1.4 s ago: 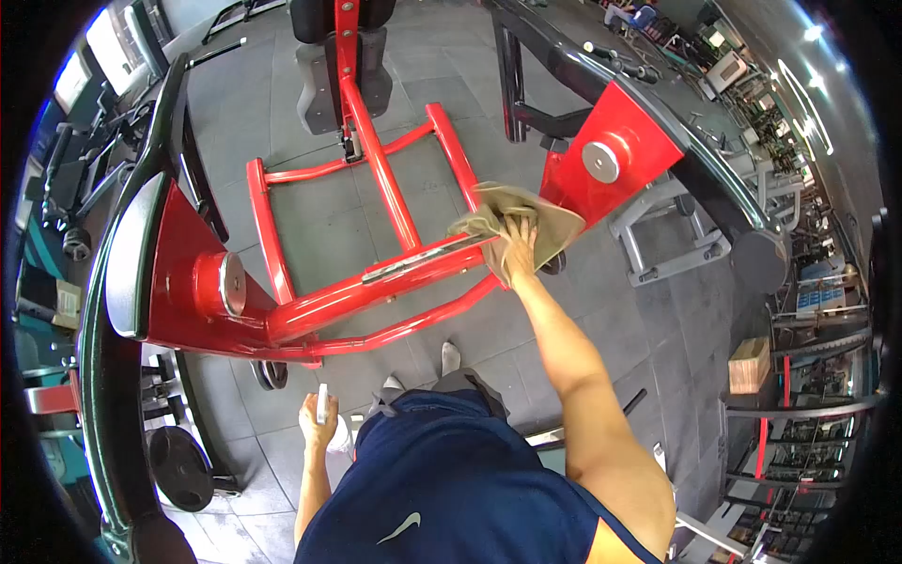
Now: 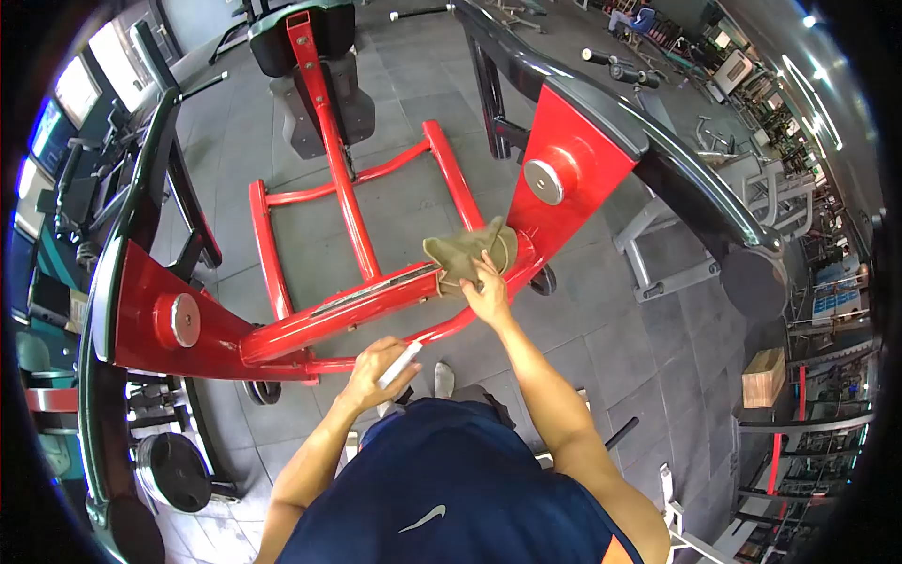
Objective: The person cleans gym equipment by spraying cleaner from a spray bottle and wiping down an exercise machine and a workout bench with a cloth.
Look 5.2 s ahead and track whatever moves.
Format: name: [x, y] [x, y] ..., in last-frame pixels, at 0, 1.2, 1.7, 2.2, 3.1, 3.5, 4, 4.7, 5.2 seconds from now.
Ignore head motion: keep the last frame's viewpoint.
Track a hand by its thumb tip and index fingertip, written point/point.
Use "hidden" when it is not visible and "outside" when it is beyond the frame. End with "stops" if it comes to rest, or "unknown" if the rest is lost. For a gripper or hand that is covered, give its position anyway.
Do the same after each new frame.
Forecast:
olive green cloth: [469, 254] [516, 395] [497, 382] [501, 355] [543, 327] [486, 251] [347, 313] [356, 296] [504, 210]
clear spray bottle with white trigger: [393, 378] [485, 383] [433, 340] [458, 322] [434, 346] [332, 225] [253, 452] [280, 360] [300, 424]
left hand: [416, 369]/[411, 359] [494, 414]/[497, 399] [458, 370]/[479, 343] [457, 340]/[460, 325] [478, 360]/[490, 327] [391, 169]/[416, 98] [312, 481]/[295, 418] [304, 335]/[295, 298] [306, 407]/[301, 381]
right hand: [461, 280]/[468, 265] [506, 385]/[502, 353] [504, 391]/[527, 371] [525, 352]/[527, 324] [560, 313]/[534, 299] [524, 162]/[512, 136] [487, 389]/[479, 358] [360, 320]/[346, 288] [499, 242]/[508, 218]

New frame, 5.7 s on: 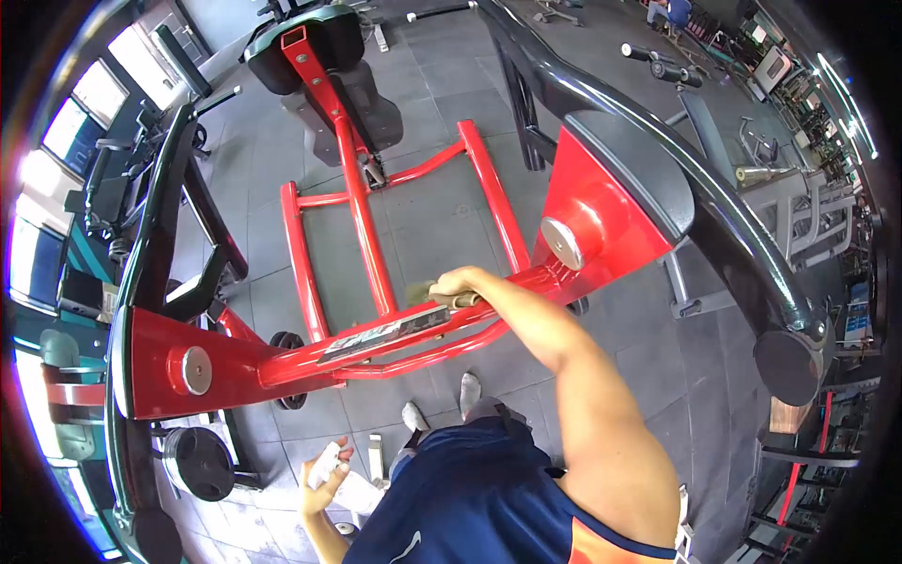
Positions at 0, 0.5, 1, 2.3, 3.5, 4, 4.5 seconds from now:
olive green cloth: [437, 296] [510, 275] [538, 300] [611, 286] [566, 291] [502, 269] [476, 279]
clear spray bottle with white trigger: [347, 482] [339, 475] [315, 442] [380, 419] [403, 423] [377, 426] [339, 432]
left hand: [349, 467]/[343, 446] [350, 463]/[350, 453] [337, 438]/[338, 424] [402, 416]/[403, 407] [425, 419]/[423, 406] [396, 420]/[398, 408] [356, 431]/[358, 423]
right hand: [431, 296]/[447, 307] [508, 275]/[520, 269] [546, 299]/[535, 286] [579, 293]/[615, 276] [577, 283]/[575, 278] [497, 279]/[501, 288] [441, 282]/[456, 287]

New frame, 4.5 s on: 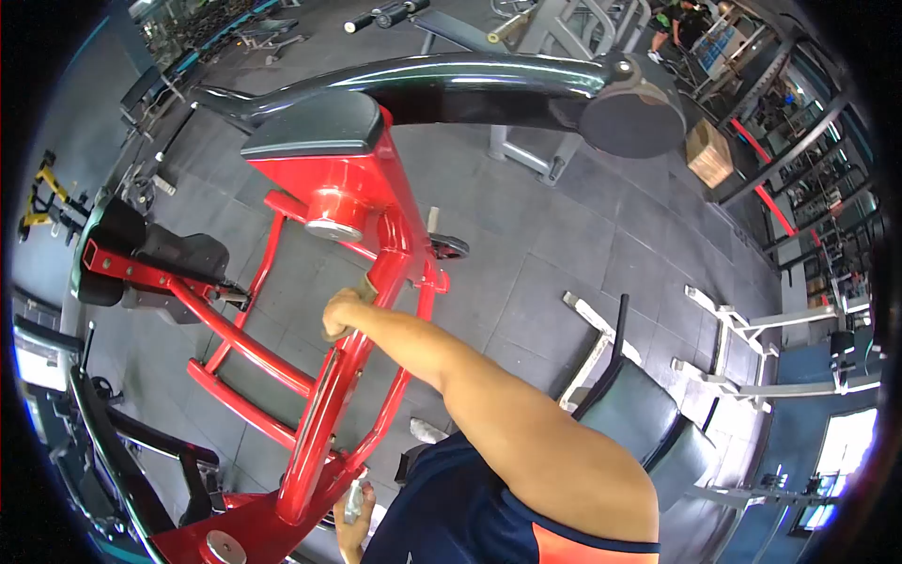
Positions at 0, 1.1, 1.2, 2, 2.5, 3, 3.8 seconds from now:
olive green cloth: [350, 307] [406, 293] [365, 367] [351, 421] [252, 406] outside outside
clear spray bottle with white trigger: [359, 506] [350, 517] [350, 514] [348, 539] [375, 536] [419, 540] outside
left hand: [369, 495]/[366, 488] [363, 509]/[354, 498] [365, 507]/[356, 495] [352, 523]/[343, 515] [365, 520]/[352, 514] [405, 533]/[400, 531] [414, 563]/[408, 561]
right hand: [328, 333]/[342, 327] [405, 288]/[393, 286] [380, 339]/[359, 335] [362, 395]/[342, 392] [260, 383]/[242, 377] outside outside

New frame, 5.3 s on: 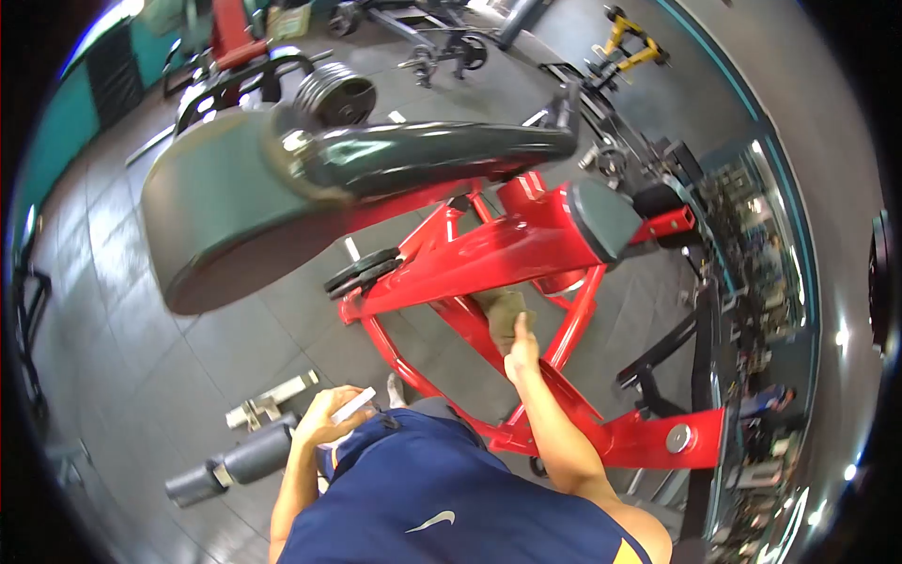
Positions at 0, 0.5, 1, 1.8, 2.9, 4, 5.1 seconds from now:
olive green cloth: [503, 316] [568, 280] [656, 471] [619, 444] [651, 436] hidden [611, 468]
clear spray bottle with white trigger: [345, 419] [360, 410] [406, 412] [535, 478] [554, 461] [563, 458] [555, 477]
left hand: [370, 418]/[367, 405] [378, 408]/[381, 396] [426, 415]/[432, 403] [536, 483]/[538, 476] [559, 467]/[555, 451] [566, 463]/[562, 453] [566, 479]/[561, 471]
right hand: [522, 313]/[509, 311] [597, 258]/[567, 258] [668, 511]/[680, 482] [615, 447]/[616, 441] [623, 436]/[623, 430] [632, 440]/[630, 435] [627, 454]/[620, 444]

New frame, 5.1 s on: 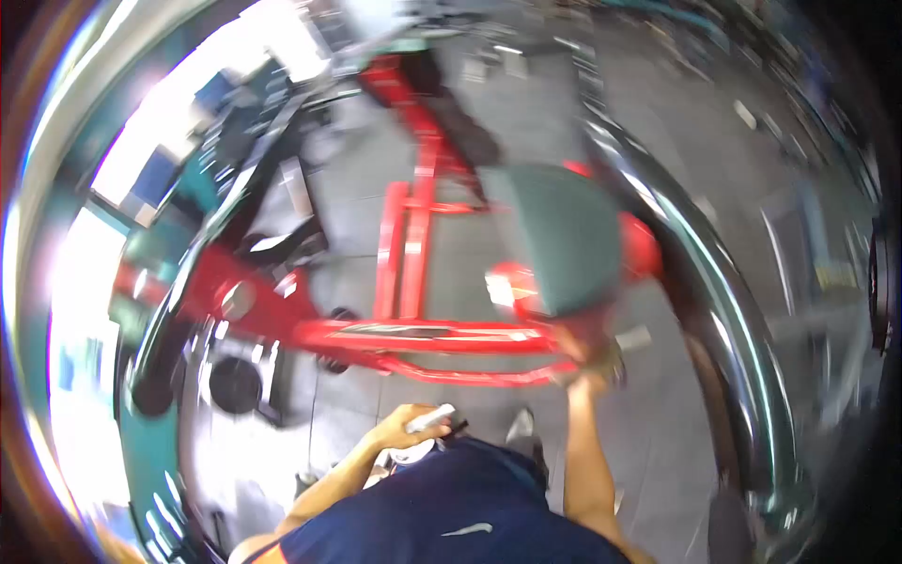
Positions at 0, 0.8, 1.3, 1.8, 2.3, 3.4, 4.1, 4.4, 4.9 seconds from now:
olive green cloth: [599, 367] [205, 268] [198, 274] [180, 290] [181, 284] [186, 346] [135, 385] [132, 348] [199, 253]
clear spray bottle with white trigger: [420, 434] [268, 437] [211, 468] [179, 444] [137, 366] [128, 328] [131, 347] [149, 355] [162, 341]
left hand: [445, 431]/[447, 422] [270, 425]/[271, 416] [199, 455]/[204, 455] [166, 430]/[171, 431] [135, 361]/[142, 359] [203, 297]/[215, 277] [130, 356]/[142, 342] [145, 348]/[151, 336] [157, 327]/[166, 318]
right hand: [606, 334]/[599, 323] [210, 294]/[213, 272] [182, 266]/[189, 250] [167, 279]/[176, 264] [170, 268]/[183, 253] [145, 357]/[159, 319] [137, 421]/[135, 398] [127, 347]/[134, 341] [189, 239]/[199, 229]

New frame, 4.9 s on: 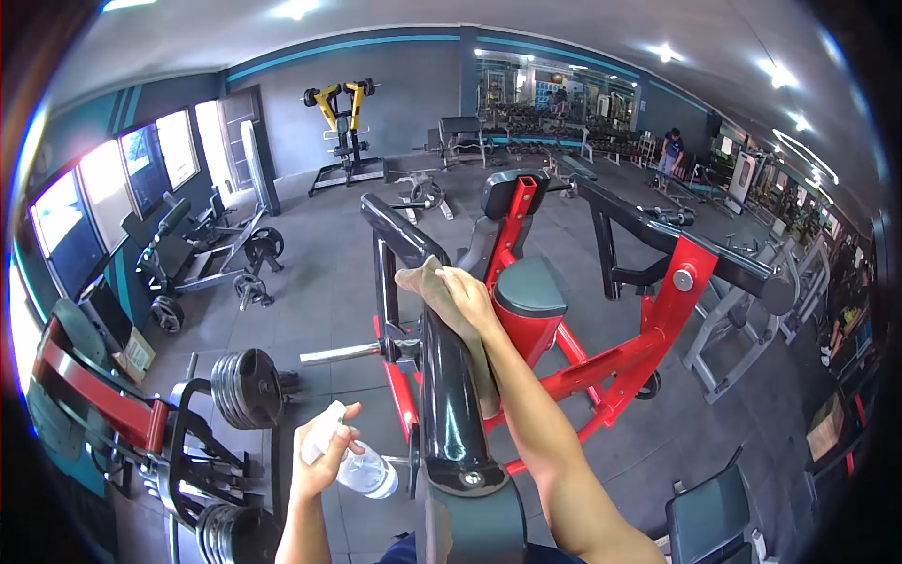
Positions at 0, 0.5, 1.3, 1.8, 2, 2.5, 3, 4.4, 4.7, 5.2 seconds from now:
olive green cloth: [440, 299] [414, 457] [454, 508] outside outside [430, 551] [498, 311] [494, 310] [463, 394] [458, 233]
clear spray bottle with white trigger: [352, 458] [332, 472] [290, 494] outside outside [368, 543] [279, 532] hidden hidden [281, 521]
left hand: [348, 429]/[353, 412] [333, 440]/[347, 438] [300, 481]/[312, 478] [409, 551]/[441, 545] [419, 559]/[442, 555] [383, 526]/[390, 526] [280, 501]/[288, 506] [364, 490]/[358, 485] [325, 506]/[319, 501] [290, 512]/[285, 507]
right hand: [446, 272]/[439, 267] [478, 476]/[476, 469] [508, 470]/[518, 457] outside outside [451, 555]/[464, 542] [495, 331]/[498, 298] [468, 328]/[474, 305] [450, 392]/[454, 377] [442, 277]/[447, 281]

